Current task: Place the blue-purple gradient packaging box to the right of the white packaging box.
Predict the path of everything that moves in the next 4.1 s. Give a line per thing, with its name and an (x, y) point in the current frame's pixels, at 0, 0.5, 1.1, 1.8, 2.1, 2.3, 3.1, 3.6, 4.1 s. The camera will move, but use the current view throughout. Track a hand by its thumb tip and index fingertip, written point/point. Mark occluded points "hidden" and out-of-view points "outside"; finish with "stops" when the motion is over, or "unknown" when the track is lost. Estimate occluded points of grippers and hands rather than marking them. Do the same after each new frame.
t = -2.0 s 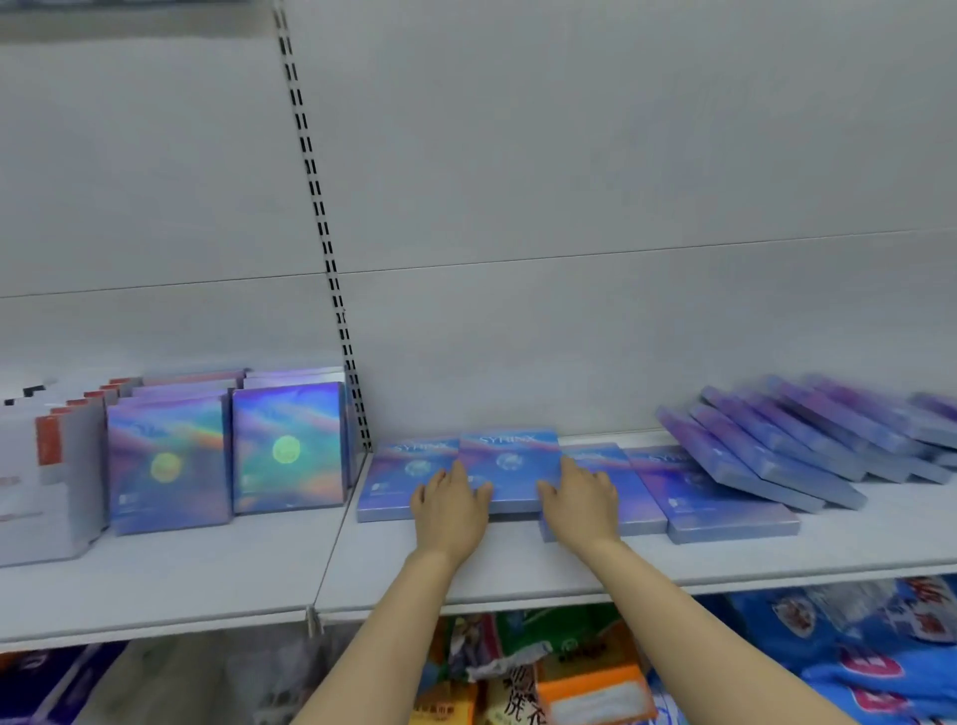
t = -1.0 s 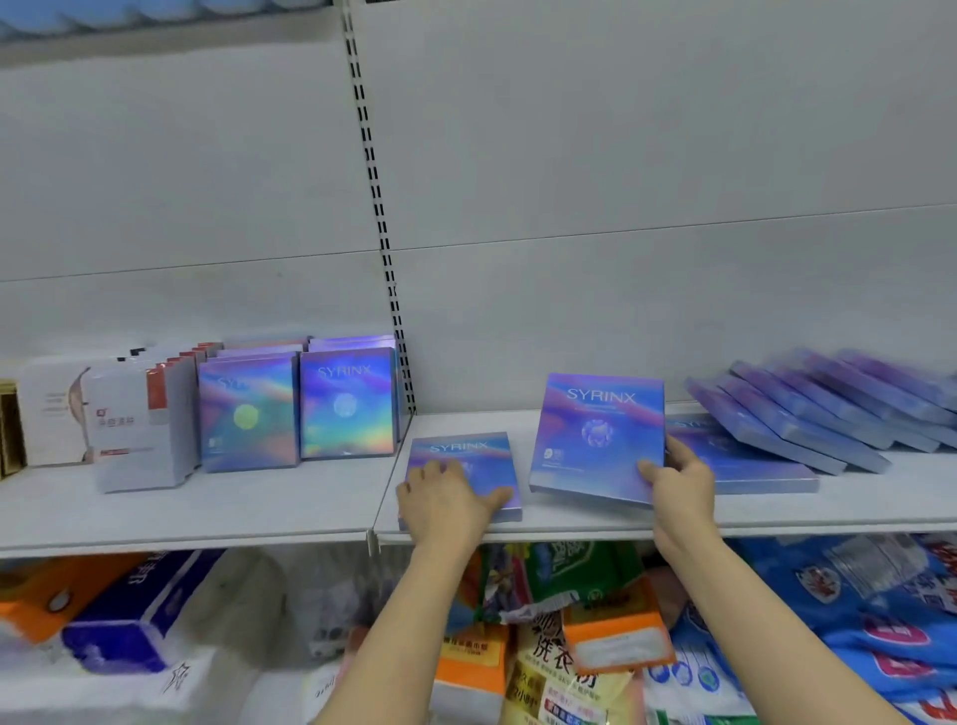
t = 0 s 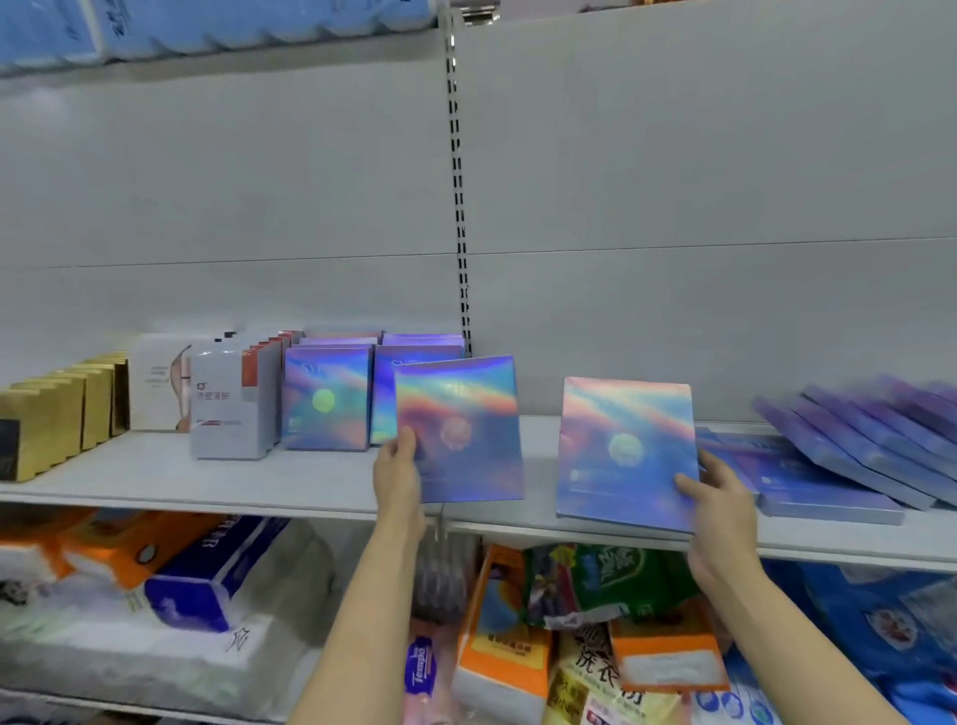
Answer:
blue-purple gradient box: (627, 451) (463, 421) (427, 406) (416, 401) stops
blue-purple gradient box: (458, 431) (295, 420) (281, 427) (310, 412) (314, 411) (314, 405) (315, 395) stops
blue-purple gradient box: (743, 460) (743, 460) (743, 460) (743, 460) (743, 460) (743, 460) (743, 460) (743, 460) (771, 429)
left hand: (408, 428)/(420, 440) (252, 418)/(260, 420) (243, 417)/(251, 415) (286, 416)/(282, 412) (322, 461)/(290, 397) (322, 455)/(294, 393) (490, 469)/(485, 429) (704, 490)/(689, 453) (717, 454)/(656, 422)
right hand: (675, 479)/(681, 445) (498, 440)/(506, 412) (451, 423)/(458, 399) (355, 470)/(361, 413) (361, 480)/(364, 421) (352, 478)/(361, 420) (564, 469)/(583, 446) (858, 545)/(878, 505) (922, 518)/(932, 485)

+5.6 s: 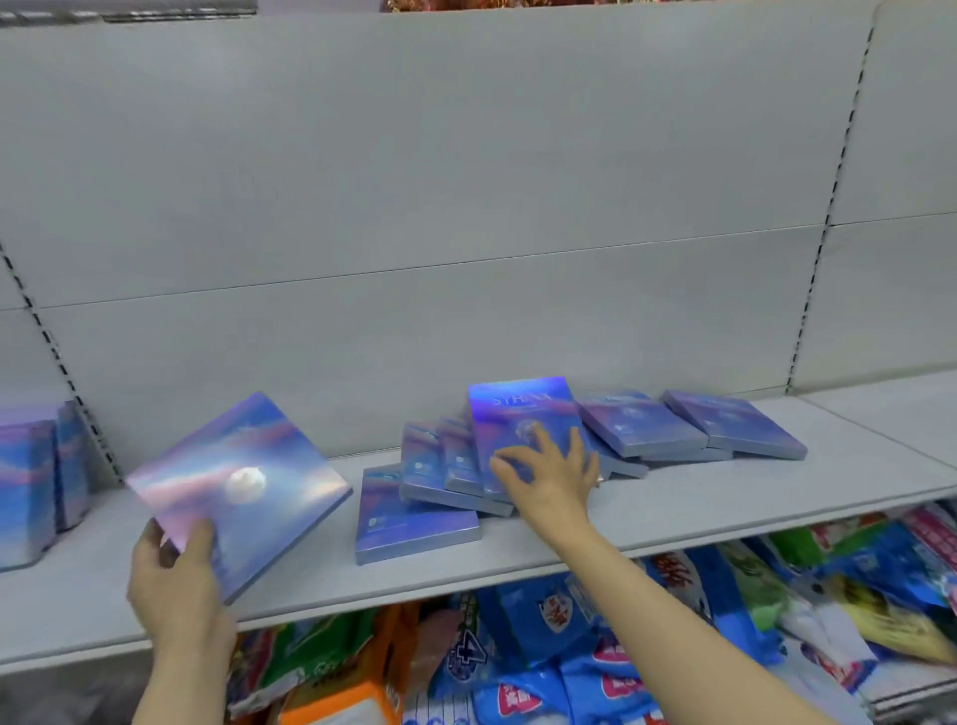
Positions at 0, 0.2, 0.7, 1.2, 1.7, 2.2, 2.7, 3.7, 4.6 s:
blue-purple gradient box: (242, 490) (264, 480) (258, 529) outside outside outside outside outside outside
blue-purple gradient box: (526, 431) (545, 441) (508, 471) (248, 558) (18, 559) outside outside outside outside
left hand: (210, 520)/(182, 505) (220, 510)/(195, 485) (207, 558)/(159, 517) outside outside outside outside outside (19, 618)/(29, 585)
right hand: (492, 464)/(498, 455) (516, 467)/(566, 411) (546, 477)/(570, 427) (296, 558)/(341, 492) (73, 549)/(109, 483) outside/(12, 476) outside/(18, 462) outside (52, 621)/(95, 577)

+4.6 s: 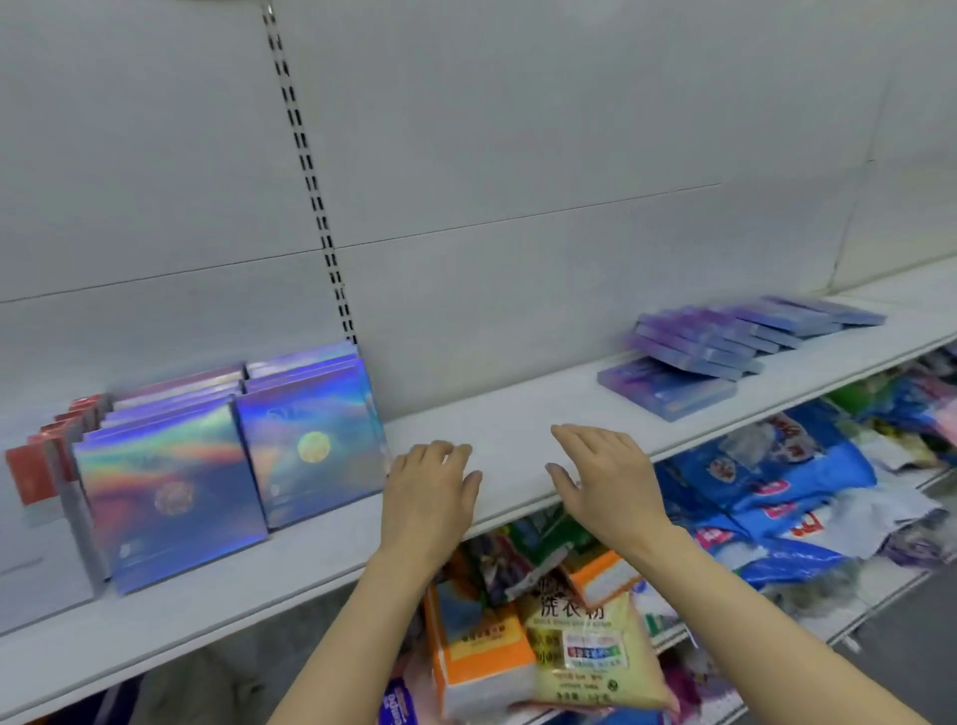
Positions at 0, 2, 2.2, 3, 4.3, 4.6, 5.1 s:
blue-purple gradient box: hidden hidden (729, 295) (823, 289) (570, 426) (451, 448) (197, 507)
blue-purple gradient box: (833, 309) hidden (833, 301) (914, 335) (694, 375) (578, 385) (376, 434)

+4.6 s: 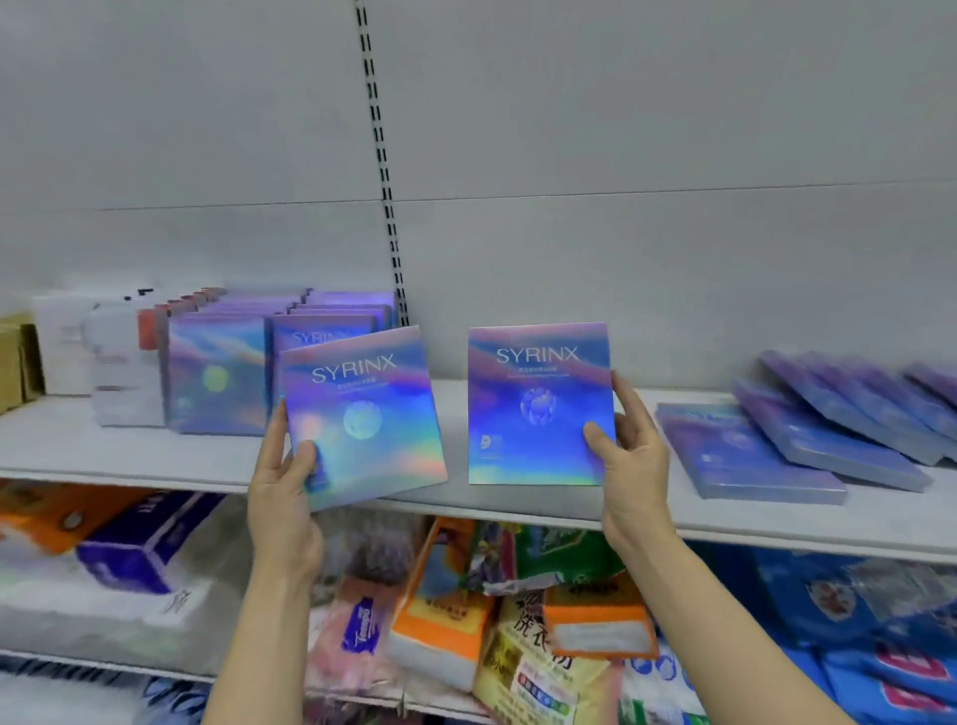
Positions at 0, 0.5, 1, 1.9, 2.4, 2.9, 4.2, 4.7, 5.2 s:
blue-purple gradient box: (362, 417) (175, 388) (155, 392) (200, 381) (191, 378) (214, 384) stops
blue-purple gradient box: (540, 404) (330, 381) (310, 380) (308, 377) (305, 378) (314, 370) stops
left hand: (316, 446)/(289, 404) (134, 407)/(107, 374) (125, 405)/(110, 369) (244, 440)/(214, 369) (266, 434)/(221, 369) (423, 489)/(430, 455) (927, 385)/(912, 373) (939, 392)/(872, 376) (905, 381)/(866, 367)
right hand: (585, 431)/(608, 374) (376, 407)/(394, 354) (318, 423)/(383, 367) (343, 448)/(335, 383) (360, 463)/(361, 406) (506, 471)/(532, 430) outside outside outside

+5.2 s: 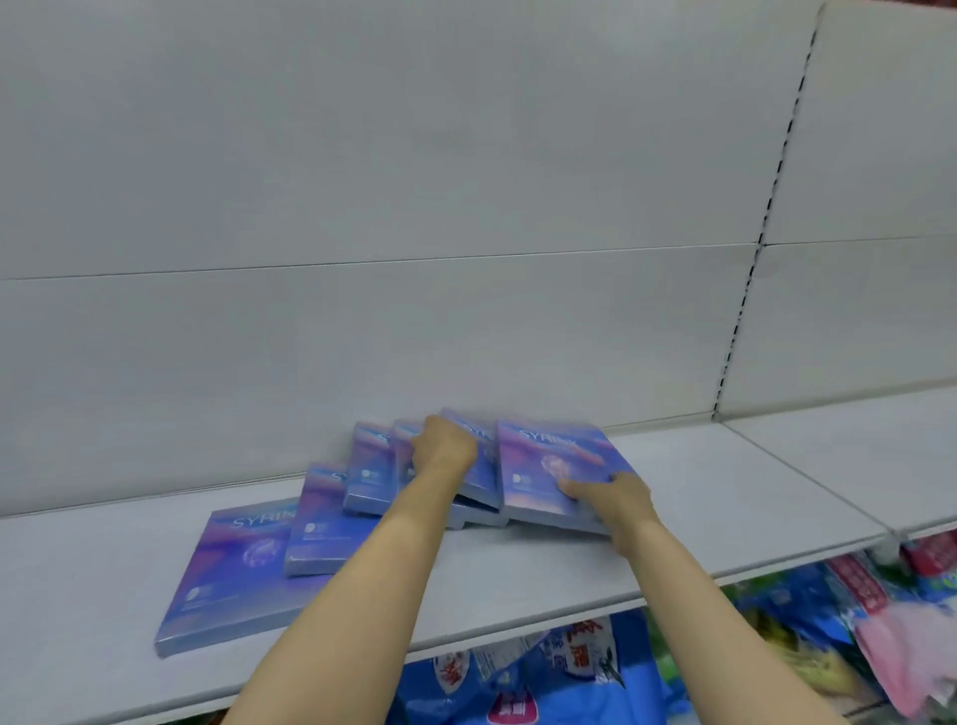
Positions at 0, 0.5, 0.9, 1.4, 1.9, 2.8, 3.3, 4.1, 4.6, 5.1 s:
blue-purple gradient box: (473, 456) (377, 445) (95, 577) outside outside outside outside outside outside outside
blue-purple gradient box: (559, 472) (533, 464) (291, 564) outside outside outside outside outside outside outside
left hand: (452, 443)/(435, 430) (321, 460)/(301, 416) outside outside outside outside outside outside outside outside/(4, 719)
right hand: (556, 476)/(594, 481) (575, 483)/(597, 436) (366, 577)/(401, 499) outside outside outside outside outside outside outside

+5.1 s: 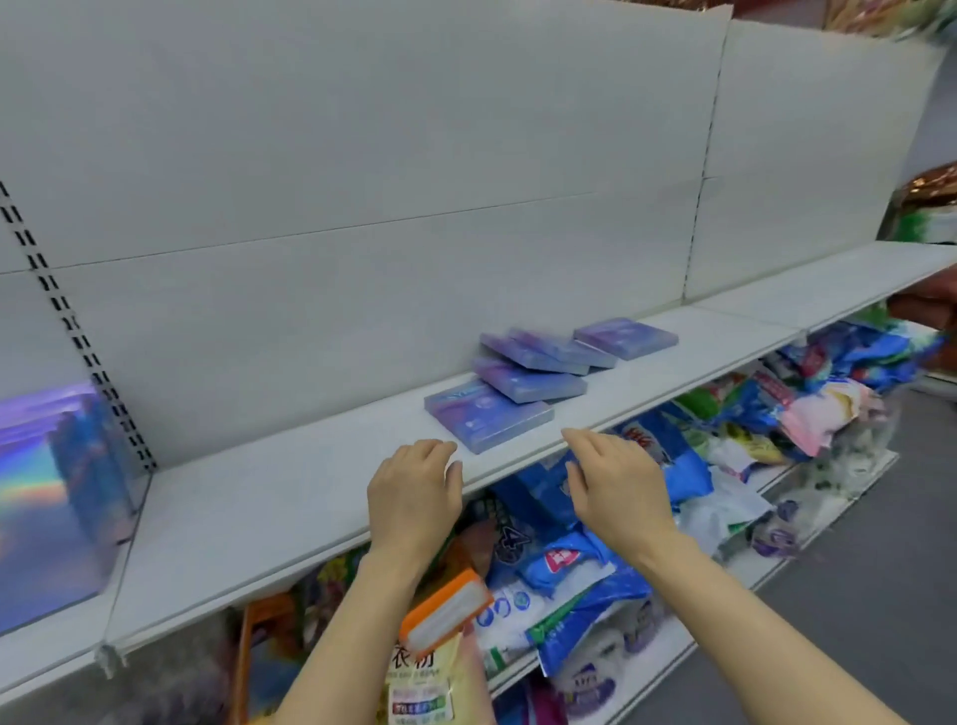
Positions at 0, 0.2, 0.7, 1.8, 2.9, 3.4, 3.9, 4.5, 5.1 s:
blue-purple gradient box: (565, 348) (565, 348) (565, 348) (587, 316) (558, 326) (402, 442) (220, 511) outside outside
blue-purple gradient box: (625, 336) (625, 336) (625, 336) (621, 333) (631, 334) (538, 398) (399, 435) (202, 486) (18, 553)
left hand: (454, 479)/(453, 465) (501, 416)/(499, 409) (538, 333)/(526, 344) (555, 325)/(545, 313) (518, 347)/(487, 320) (351, 476)/(303, 441) (154, 561)/(86, 527) outside outside
right hand: (577, 461)/(573, 437) (623, 441)/(621, 414) (621, 396)/(615, 373) (629, 326)/(639, 320) (665, 334)/(675, 298) (581, 401)/(595, 350) (440, 428)/(457, 375) (249, 477)/(266, 422) (48, 564)/(98, 501)

